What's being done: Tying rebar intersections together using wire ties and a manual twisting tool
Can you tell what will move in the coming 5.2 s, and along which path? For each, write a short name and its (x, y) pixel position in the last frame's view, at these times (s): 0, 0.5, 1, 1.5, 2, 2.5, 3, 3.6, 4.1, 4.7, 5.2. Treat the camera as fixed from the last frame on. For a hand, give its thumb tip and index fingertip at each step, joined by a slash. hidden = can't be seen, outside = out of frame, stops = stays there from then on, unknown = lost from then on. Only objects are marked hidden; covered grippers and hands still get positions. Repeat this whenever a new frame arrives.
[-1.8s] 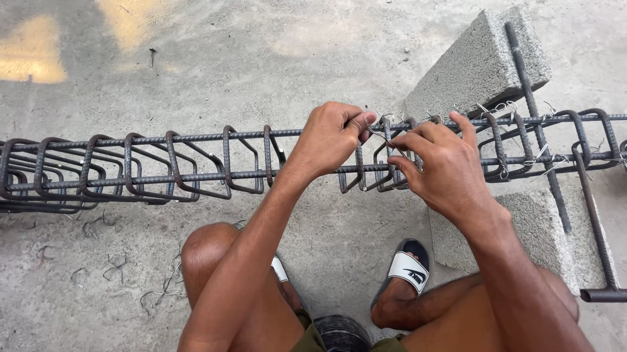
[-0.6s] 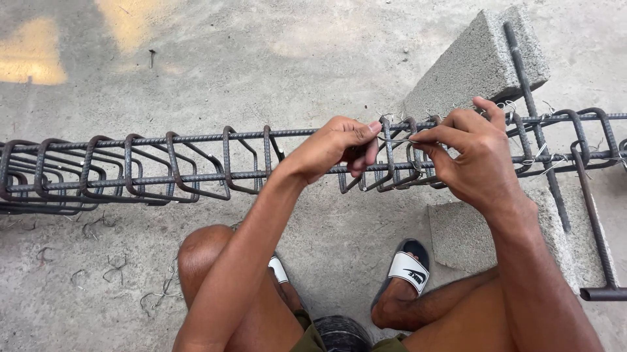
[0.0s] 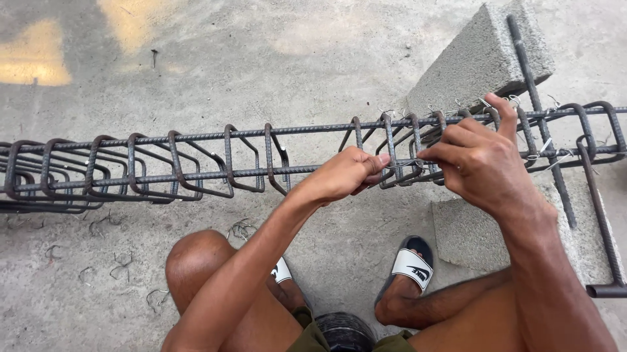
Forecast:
metal wire twisting hook: hidden hidden hidden hidden (368, 129) (368, 116) (356, 123) (362, 110) (361, 109) (363, 116) (366, 115)
thin tie wire: (402, 162) (399, 177) (382, 145) (385, 136) (390, 139) (390, 125) (384, 128) (392, 118) (392, 122) stops
left hand: (390, 157)/(361, 184) (381, 170)/(363, 199) (374, 144)/(354, 172) (380, 125)/(374, 162) (377, 130)/(369, 137) (352, 96)/(375, 109) (350, 101)/(363, 127) (341, 87)/(359, 106) (344, 87)/(365, 104) (341, 98)/(362, 109) (350, 95)/(370, 109)
right hand: (440, 149)/(423, 155) (437, 166)/(419, 168) (387, 158)/(398, 145) (391, 125)/(409, 136) (400, 159)/(395, 152) (389, 139)/(390, 136) (383, 149)/(377, 146) (407, 132)/(413, 113) (403, 133)/(415, 128) (404, 129)/(420, 135) (401, 132)/(412, 130)

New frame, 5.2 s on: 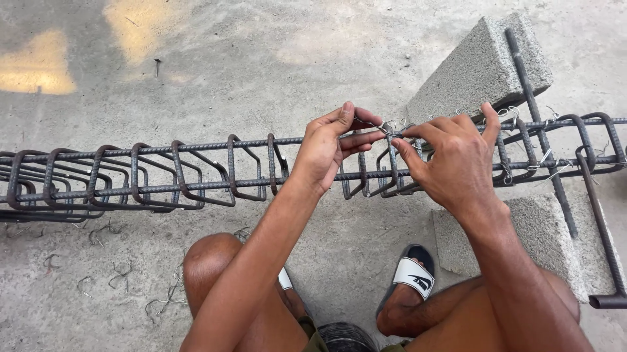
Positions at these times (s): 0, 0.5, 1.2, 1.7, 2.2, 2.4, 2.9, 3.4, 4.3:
metal wire twisting hook: (364, 122) (365, 121) (366, 121) (366, 120) (364, 118) (360, 111) (356, 113) stops
left hand: (348, 102)/(368, 117) (349, 103)/(369, 114) (345, 106)/(367, 115) (345, 104)/(368, 114) (342, 104)/(365, 112) (328, 95)/(351, 104) (323, 95)/(346, 102) (325, 98)/(349, 103) (343, 90)/(362, 105)
right hand: (399, 139)/(410, 137) (397, 132)/(395, 129) (401, 129)/(400, 127) (394, 128)/(401, 130) (392, 131)/(397, 127) (406, 135)/(409, 118) (403, 139)/(406, 128) (411, 128)/(411, 132) (404, 144)/(403, 137)

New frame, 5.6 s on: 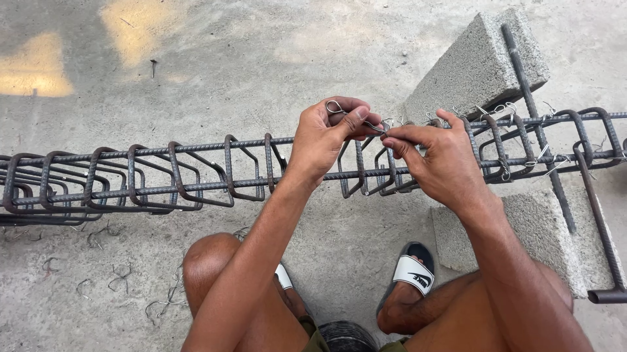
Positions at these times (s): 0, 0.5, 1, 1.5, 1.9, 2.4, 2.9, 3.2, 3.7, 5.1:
thin tie wire: (385, 129) (385, 128) (383, 127) (385, 128) (381, 129) (382, 127) (381, 128) (389, 127) (377, 119) (377, 119)
left hand: (364, 109)/(364, 108) (360, 111)/(361, 109) (363, 116)/(363, 117) (361, 112)/(368, 123) (347, 99)/(359, 117) (354, 103)/(360, 122) (356, 102)/(363, 122) (351, 92)/(360, 111) (364, 115)/(364, 127) (358, 149)/(355, 142)
right hand: (391, 139)/(383, 136) (389, 144)/(385, 139) (388, 144)/(386, 132) (383, 141)/(391, 127) (388, 140)/(387, 130) (388, 144)/(385, 144) (394, 144)/(390, 135) (406, 139)/(409, 134) (433, 141)/(431, 135) (392, 194)/(388, 189)

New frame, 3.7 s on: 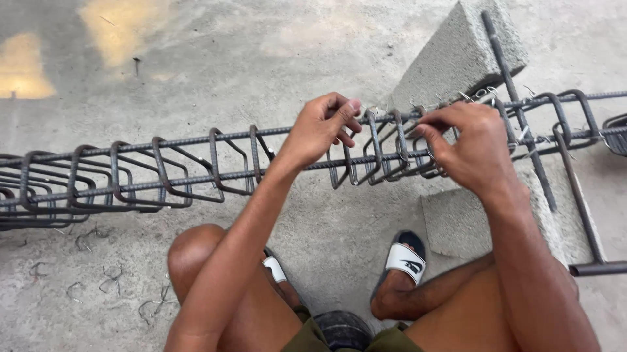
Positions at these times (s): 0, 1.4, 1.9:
left hand: (357, 105)/(357, 118) (353, 142)/(350, 135) (357, 144)/(349, 141)
right hand: (424, 130)/(422, 124) (386, 184)/(382, 180) (389, 180)/(382, 181)

